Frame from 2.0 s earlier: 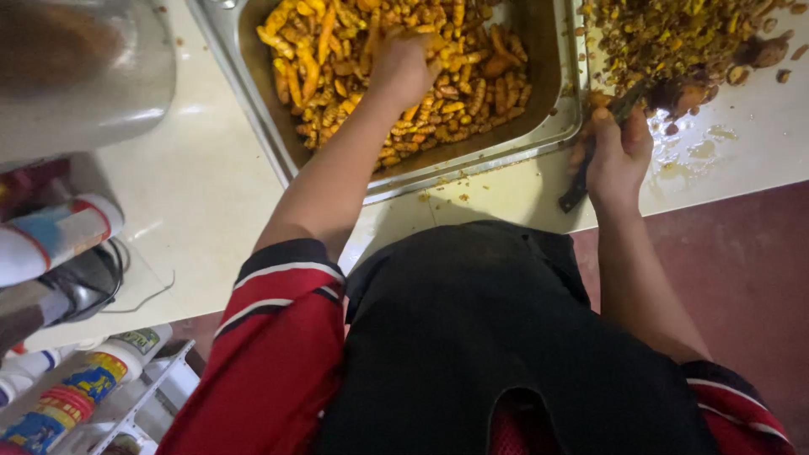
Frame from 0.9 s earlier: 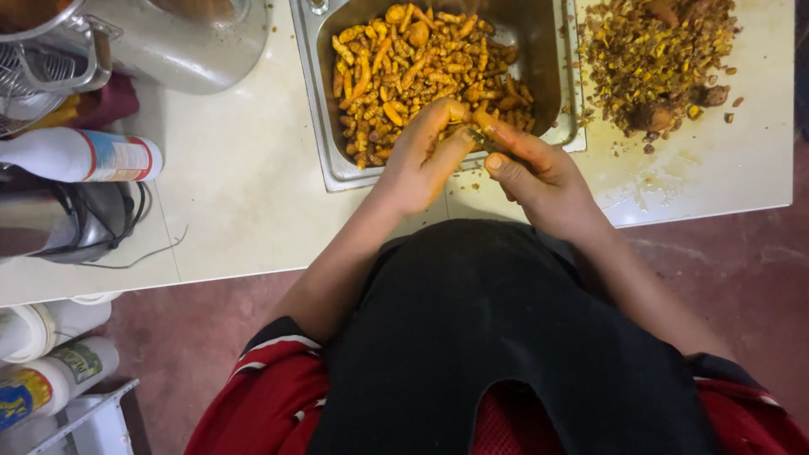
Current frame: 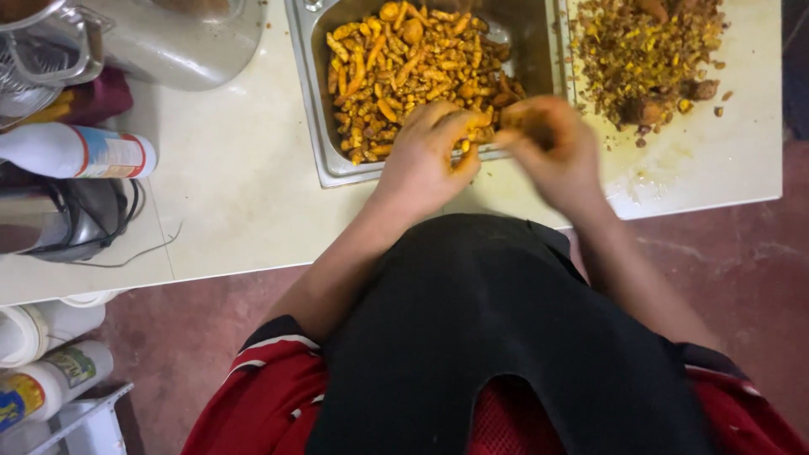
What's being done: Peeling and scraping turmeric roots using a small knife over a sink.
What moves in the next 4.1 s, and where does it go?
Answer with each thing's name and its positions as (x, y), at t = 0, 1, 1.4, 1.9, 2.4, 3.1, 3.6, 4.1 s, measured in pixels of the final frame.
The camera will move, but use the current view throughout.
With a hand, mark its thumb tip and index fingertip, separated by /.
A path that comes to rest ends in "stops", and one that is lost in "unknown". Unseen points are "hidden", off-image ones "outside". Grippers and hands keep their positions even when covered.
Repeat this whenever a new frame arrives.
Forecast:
small black-handled knife: (531, 136) (576, 151) (535, 148) (506, 134) (474, 150) (526, 160) (570, 152) (486, 144)
turmeric root: (473, 129) (451, 110) (406, 119) (416, 113) (440, 115) (448, 117) (447, 119) (455, 121)
left hand: (472, 151)/(479, 120) (441, 109)/(445, 102) (377, 81)/(412, 102) (410, 88)/(419, 87) (432, 91)/(446, 94) (432, 92)/(451, 90) (437, 102)/(443, 91) (442, 100)/(451, 95)
right hand: (497, 138)/(511, 115) (546, 124)/(560, 99) (517, 139)/(515, 124) (497, 139)/(494, 99) (459, 158)/(455, 114) (506, 117)/(498, 77) (552, 106)/(570, 69) (451, 158)/(480, 134)

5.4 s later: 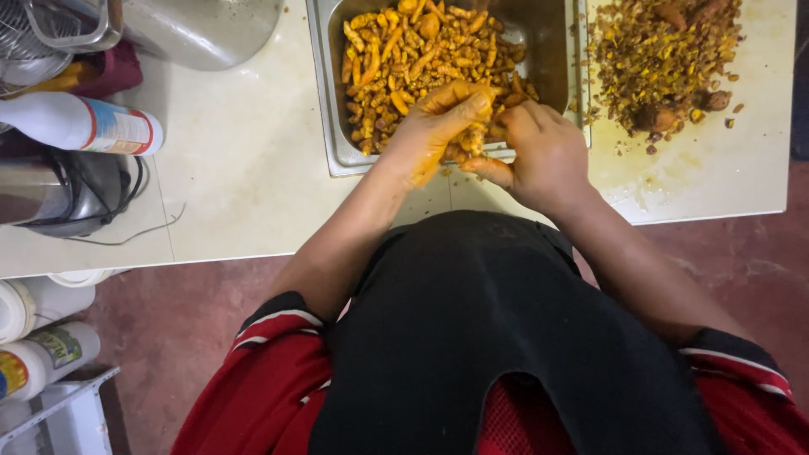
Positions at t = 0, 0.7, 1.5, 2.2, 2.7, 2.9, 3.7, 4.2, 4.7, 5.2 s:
small black-handled knife: (498, 145) (493, 130) (486, 155) (521, 132) (677, 62) (572, 101) (500, 143) (490, 143) (493, 146) (485, 156)
turmeric root: (477, 129) (471, 135) (468, 137) (481, 134) (460, 118) (468, 128) (476, 120) (474, 122) (474, 130) (472, 133)
left hand: (485, 105)/(491, 98) (493, 101)/(491, 106) (489, 81)/(479, 118) (481, 106)/(480, 136) (454, 104)/(468, 96) (464, 110)/(480, 89) (469, 97)/(476, 94) (466, 100)/(472, 88) (478, 106)/(481, 98) (478, 106)/(474, 102)
right hand: (468, 171)/(506, 132) (460, 177)/(501, 142) (462, 174)/(494, 161) (503, 133)/(530, 134) (638, 85)/(697, 50) (537, 101)/(555, 97) (466, 160)/(503, 140) (470, 155)/(500, 151) (467, 169)/(500, 136) (465, 165)/(493, 159)

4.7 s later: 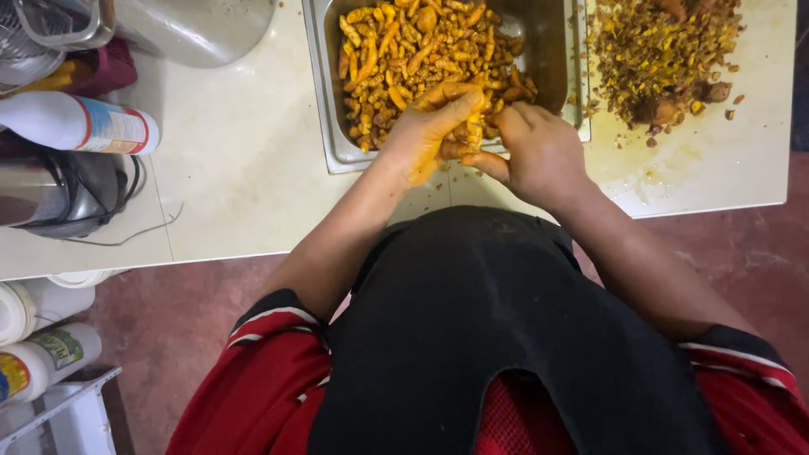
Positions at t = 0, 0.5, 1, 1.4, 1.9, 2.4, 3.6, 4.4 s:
small black-handled knife: (493, 142) (486, 152) (485, 138) (481, 145) (480, 151) (482, 154) (467, 147) (583, 128)
turmeric root: (474, 126) (472, 129) (470, 134) (466, 138) (469, 140) (468, 137) (458, 127) (403, 52)
left hand: (478, 101)/(480, 93) (478, 102)/(474, 97) (487, 107)/(471, 106) (489, 100)/(470, 113) (499, 84)/(483, 116) (482, 72)/(501, 87) (446, 110)/(454, 111) (376, 64)/(376, 51)
right hand: (467, 165)/(500, 131) (465, 161)/(494, 155) (462, 172)/(495, 143) (458, 173)/(489, 155) (461, 174)/(497, 167) (463, 171)/(487, 160) (448, 160)/(477, 152) (567, 117)/(572, 130)

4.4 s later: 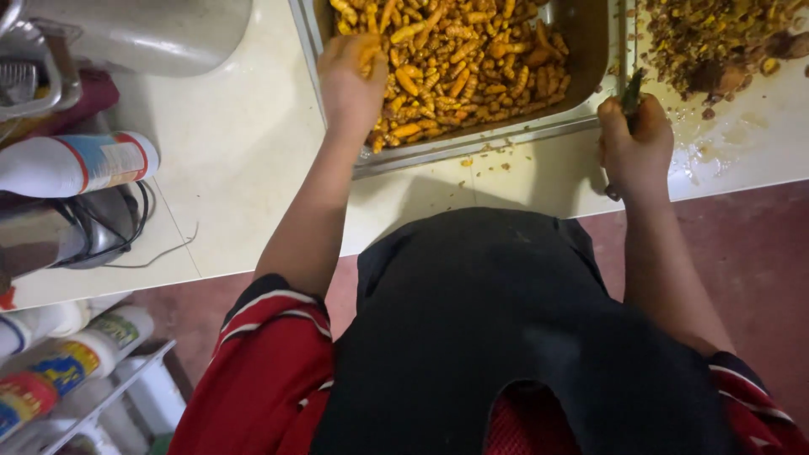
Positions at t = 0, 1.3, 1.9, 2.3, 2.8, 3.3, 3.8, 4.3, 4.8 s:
small black-handled knife: (627, 116) (533, 139) (515, 165) (510, 163) (572, 170) (657, 110) (522, 141) (526, 143) (537, 145)
turmeric root: (368, 58) (493, 106) (486, 128) (485, 128) (495, 127) (491, 128) (495, 143) (497, 143) (509, 132)
left hand: (377, 56)/(376, 39) (486, 85)/(494, 80) (472, 105)/(481, 112) (469, 113)/(483, 109) (477, 106)/(487, 104) (487, 109)/(502, 107) (487, 124)/(498, 135) (495, 127)/(520, 119) (513, 137)/(515, 107)
right hand: (608, 103)/(614, 118) (527, 153)/(531, 88) (506, 180)/(510, 119) (506, 177)/(500, 129) (554, 126)/(541, 84) (633, 79)/(662, 16) (521, 147)/(514, 110) (524, 158)/(514, 121) (531, 147)/(523, 113)

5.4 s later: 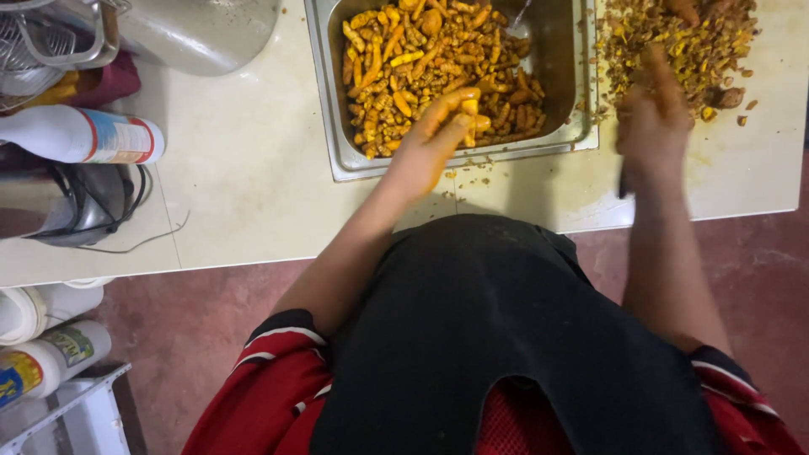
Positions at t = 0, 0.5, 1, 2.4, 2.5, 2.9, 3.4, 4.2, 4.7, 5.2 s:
small black-handled knife: (628, 145) (503, 146) (493, 151) (543, 171) (586, 158) (508, 149) (497, 139) (492, 137) (617, 153) (496, 130)
left hand: (467, 115)/(473, 92) (476, 118)/(482, 106) (474, 119)/(476, 107) (475, 122)/(483, 103) (471, 116)/(478, 90) (471, 113)/(476, 96) (465, 115)/(466, 110) (463, 117)/(465, 119) (467, 119)/(486, 113) (475, 117)/(477, 132)
right hand: (636, 94)/(657, 44) (505, 157)/(496, 122) (494, 161)/(489, 133) (536, 122)/(529, 92) (583, 106)/(602, 72) (519, 149)/(517, 116) (494, 148)/(494, 110) (492, 146)/(494, 115) (627, 87)/(641, 52) (495, 141)/(496, 106)

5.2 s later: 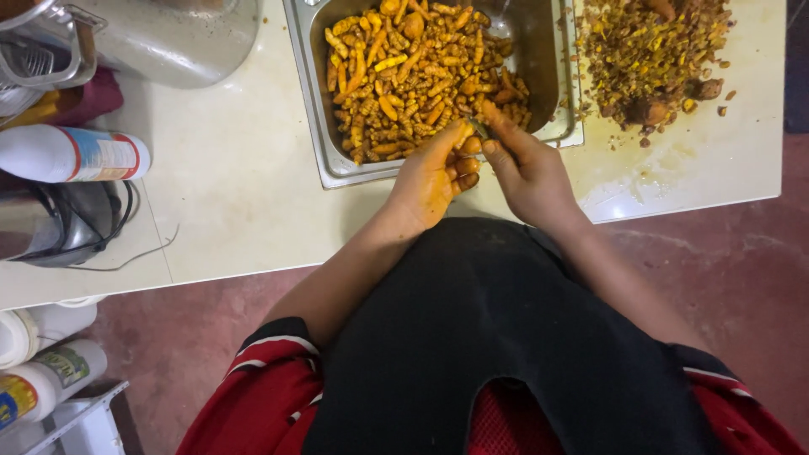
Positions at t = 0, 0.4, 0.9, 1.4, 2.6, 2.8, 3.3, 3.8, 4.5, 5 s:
small black-handled knife: (484, 134) (495, 131) (578, 139) (572, 141) (550, 141) (547, 166) (543, 119) (504, 116) (596, 143) (553, 131)
turmeric root: (465, 131) (469, 130) (425, 101) hidden hidden hidden hidden hidden hidden hidden
turmeric root: hidden hidden hidden hidden outside outside (492, 58) (484, 91) (470, 95) (473, 89)
left hand: (464, 122)/(467, 136) (467, 125)/(471, 121) (430, 109)/(434, 94) (433, 123)/(440, 102) outside outside/(503, 22) (487, 65)/(502, 57) (479, 94)/(498, 80) (452, 94)/(477, 90) (458, 98)/(468, 70)
right hand: (484, 145)/(483, 110) (493, 141)/(491, 106) (563, 112)/(583, 50) (572, 117)/(568, 95) (540, 128)/(532, 133) (539, 148)/(528, 134) (549, 107)/(538, 74) (497, 128)/(505, 78) (593, 99)/(600, 49) (537, 119)/(529, 95)

